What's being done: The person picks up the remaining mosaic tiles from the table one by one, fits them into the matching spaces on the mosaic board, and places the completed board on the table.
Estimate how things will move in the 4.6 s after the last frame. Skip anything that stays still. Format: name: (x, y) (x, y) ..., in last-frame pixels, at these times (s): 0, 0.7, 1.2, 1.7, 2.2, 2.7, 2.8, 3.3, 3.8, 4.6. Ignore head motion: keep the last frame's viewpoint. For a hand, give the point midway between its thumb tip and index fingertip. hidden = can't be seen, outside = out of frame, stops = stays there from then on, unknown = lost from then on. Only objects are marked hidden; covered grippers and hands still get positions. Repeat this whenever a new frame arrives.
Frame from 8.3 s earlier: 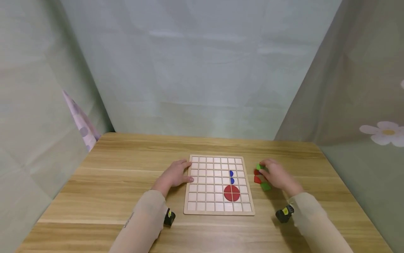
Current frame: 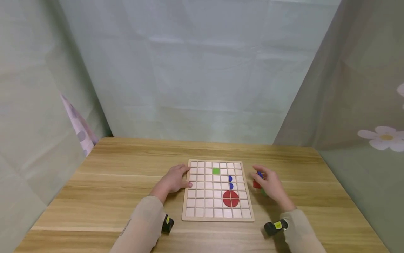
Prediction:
green square tile: hidden (266, 175) (266, 175) (266, 175) (266, 175) (266, 175) (266, 175) (266, 176) (266, 175) (255, 171)
right hand: (246, 170) (260, 172) (262, 172) (265, 172) (263, 174) (262, 177) (263, 177) (262, 178) (261, 178) (250, 174)

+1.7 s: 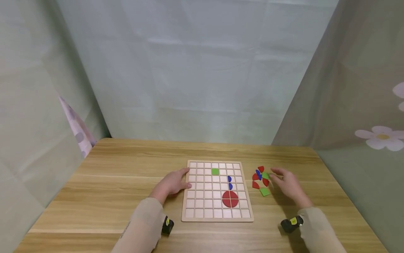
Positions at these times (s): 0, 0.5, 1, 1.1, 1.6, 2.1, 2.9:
green square tile: (265, 176) (265, 176) (265, 175) (265, 175) (265, 176) (265, 175) (254, 172)
right hand: (264, 172) (262, 174) (261, 177) (262, 177) (261, 178) (260, 178) (249, 174)

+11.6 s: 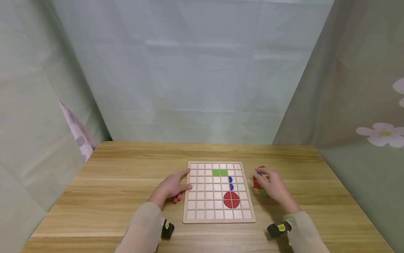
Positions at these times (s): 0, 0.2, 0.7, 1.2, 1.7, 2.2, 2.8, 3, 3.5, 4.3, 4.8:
green square tile: hidden (265, 192) (265, 192) (265, 191) (265, 190) (265, 189) (264, 187) (263, 184) (261, 181) (251, 178) (247, 176)
right hand: (248, 172) (251, 174) (256, 181) (258, 191) (259, 194) (259, 193) (258, 188) (258, 184) (256, 180) (246, 176) (243, 174)

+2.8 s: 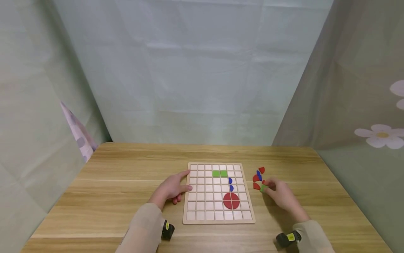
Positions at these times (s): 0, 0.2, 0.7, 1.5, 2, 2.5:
green square tile: (263, 188) (263, 185) (261, 182) (251, 179) (247, 177) (243, 175)
right hand: (257, 188) (258, 185) (256, 181) (246, 177) (242, 175) (239, 172)

